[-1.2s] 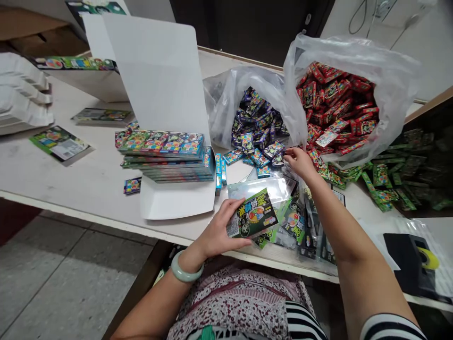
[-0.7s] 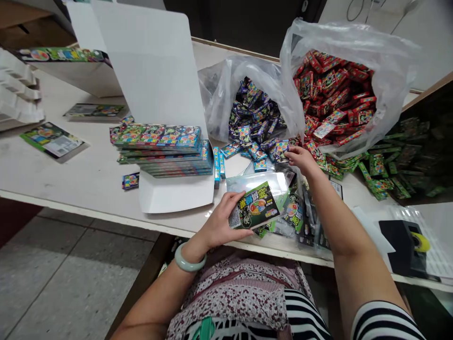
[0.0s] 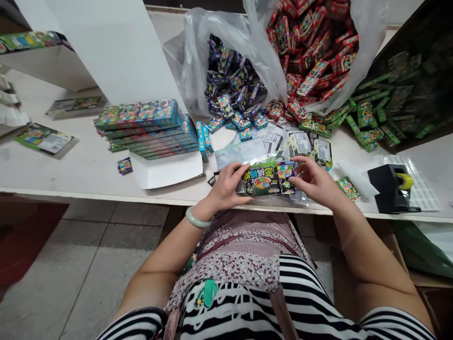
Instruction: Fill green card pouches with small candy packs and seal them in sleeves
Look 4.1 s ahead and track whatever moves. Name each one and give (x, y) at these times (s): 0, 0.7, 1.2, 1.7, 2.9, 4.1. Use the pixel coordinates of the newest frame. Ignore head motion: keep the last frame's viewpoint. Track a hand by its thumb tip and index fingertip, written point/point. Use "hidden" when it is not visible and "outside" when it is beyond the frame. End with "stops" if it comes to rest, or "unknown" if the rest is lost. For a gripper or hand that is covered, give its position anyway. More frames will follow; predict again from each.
green card pouch in clear sleeve: (260, 178) (252, 176) (238, 175) (240, 176) (247, 176) (255, 177)
blue candy pack: (246, 134) (246, 134) (245, 135) (273, 145) (269, 159) (275, 169)
left hand: (253, 198)/(250, 165) (249, 199)/(242, 163) (237, 200)/(226, 161) (239, 199)/(229, 163) (245, 199)/(238, 165) (255, 201)/(243, 167)
right hand: (288, 180)/(288, 163) (279, 149)/(274, 152) (242, 137)/(248, 121) (278, 149)/(281, 136) (272, 176)/(264, 150) (274, 186)/(273, 167)

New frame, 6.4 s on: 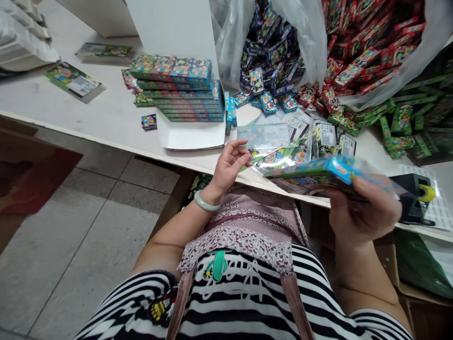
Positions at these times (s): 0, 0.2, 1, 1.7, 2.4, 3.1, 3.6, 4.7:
green card pouch in clear sleeve: hidden (293, 175) (280, 191) (277, 196) (275, 193) (274, 194) (275, 190) (276, 191)
left hand: (250, 156)/(247, 144) (251, 157)/(250, 144) (276, 187)/(280, 160) unknown

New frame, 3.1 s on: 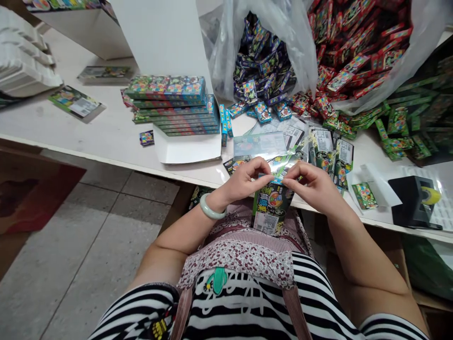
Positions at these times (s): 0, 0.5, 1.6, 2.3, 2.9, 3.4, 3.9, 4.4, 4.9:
left hand: (274, 176)/(268, 176) (276, 187)/(276, 180) (278, 181)/(278, 175) (279, 182)/(276, 178) (280, 183)/(277, 173) (277, 183)/(275, 171) (280, 183)/(281, 173) (280, 182)/(279, 174) (284, 180)/(277, 176)
right hand: (281, 178)/(288, 183) (288, 172)/(288, 175) (287, 170)/(288, 175) (287, 169)/(290, 173) (288, 170)/(290, 173) (287, 169)/(289, 174) (290, 168)/(291, 172) (288, 168)/(291, 172) (283, 170)/(291, 172)

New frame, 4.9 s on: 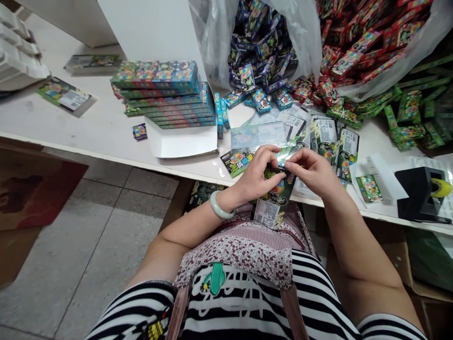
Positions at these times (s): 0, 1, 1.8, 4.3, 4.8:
green card pouch in clear sleeve: (275, 196) (278, 201) (276, 204) (262, 196) (263, 201)
left hand: (283, 174)/(275, 170) (290, 182)/(281, 178) (278, 176)/(274, 174) (264, 188)/(264, 182) (262, 191)/(266, 179)
right hand: (281, 163)/(290, 165) (288, 173)/(295, 174) (293, 180)/(293, 183) unknown

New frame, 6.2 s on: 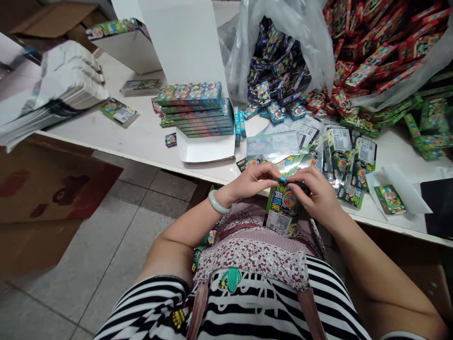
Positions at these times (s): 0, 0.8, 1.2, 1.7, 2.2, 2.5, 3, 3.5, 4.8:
green card pouch in clear sleeve: (283, 208) (283, 207) (285, 207) (294, 201) (288, 200) (287, 197) (286, 196) (289, 197) (285, 204)
white sticker backing sheet: (407, 190) (407, 190) (407, 190) (407, 190) (412, 175) (408, 175) (405, 166) hidden (409, 179)
left hand: (279, 185)/(278, 182) (276, 185)/(276, 182) (280, 183)/(280, 179) (285, 177)/(283, 171) (282, 175)/(280, 172) (281, 174)/(278, 170) (280, 172)/(278, 168) (282, 172)/(278, 170) (293, 180)/(287, 177)
right hand: (290, 184)/(285, 180) (295, 185)/(292, 187) (300, 185)/(298, 184) (308, 180)/(303, 178) (412, 196)/(407, 186) (411, 188)/(420, 178) (410, 171)/(406, 171) unknown

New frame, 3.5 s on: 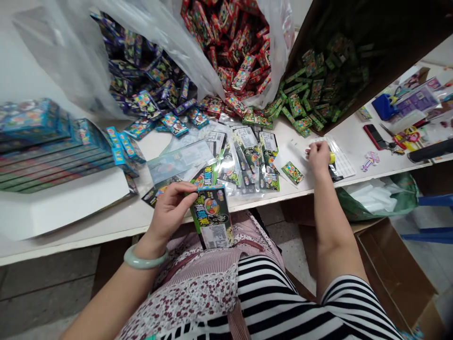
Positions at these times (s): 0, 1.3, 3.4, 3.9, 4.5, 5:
green card pouch in clear sleeve: (213, 216) (206, 229) hidden hidden (190, 200) (195, 196)
left hand: (195, 194)/(192, 193) (203, 201)/(199, 198) unknown

